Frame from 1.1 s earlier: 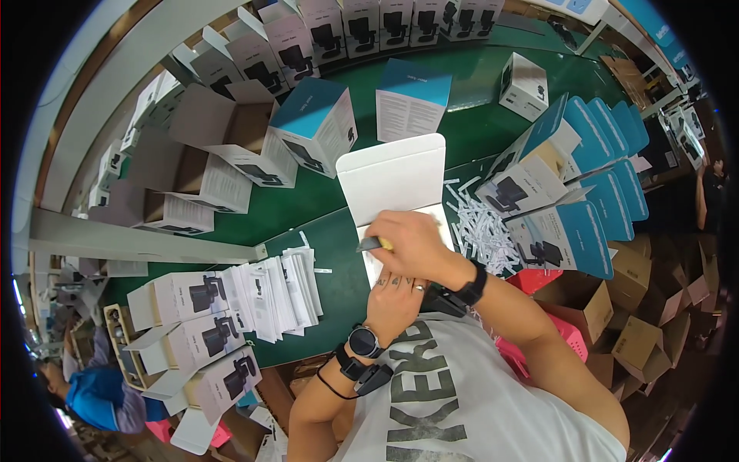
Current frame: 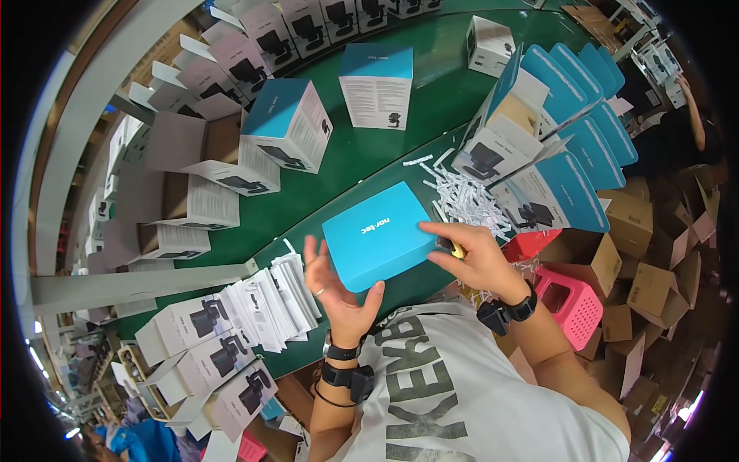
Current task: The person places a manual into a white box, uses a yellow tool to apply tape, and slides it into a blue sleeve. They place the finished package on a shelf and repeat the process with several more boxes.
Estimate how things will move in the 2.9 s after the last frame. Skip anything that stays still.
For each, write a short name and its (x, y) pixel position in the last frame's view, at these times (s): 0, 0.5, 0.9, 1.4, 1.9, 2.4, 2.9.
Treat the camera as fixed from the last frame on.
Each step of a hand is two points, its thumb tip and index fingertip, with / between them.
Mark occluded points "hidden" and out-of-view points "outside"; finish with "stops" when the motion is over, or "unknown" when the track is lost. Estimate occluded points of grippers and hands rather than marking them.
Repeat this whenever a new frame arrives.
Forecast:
white product box with blue lid: (379, 237) (382, 235) (381, 229) (380, 226) (388, 222) (423, 78) (435, 69)
yellow utility knife: (450, 247) (449, 258) (429, 268) (442, 253) (448, 239) (513, 258) (498, 275)
left hand: (375, 281)/(339, 256) (373, 287)/(362, 261) (411, 269)/(400, 226) (404, 266)/(391, 220) (389, 265)/(373, 202) (427, 85)/(397, 57) (345, 104)/(320, 90)
right hand: (431, 261)/(422, 226) (438, 261)/(428, 238) (425, 269)/(416, 253) (431, 251)/(425, 240) (435, 239)/(429, 226) (503, 253)/(498, 251) (487, 271)/(480, 275)

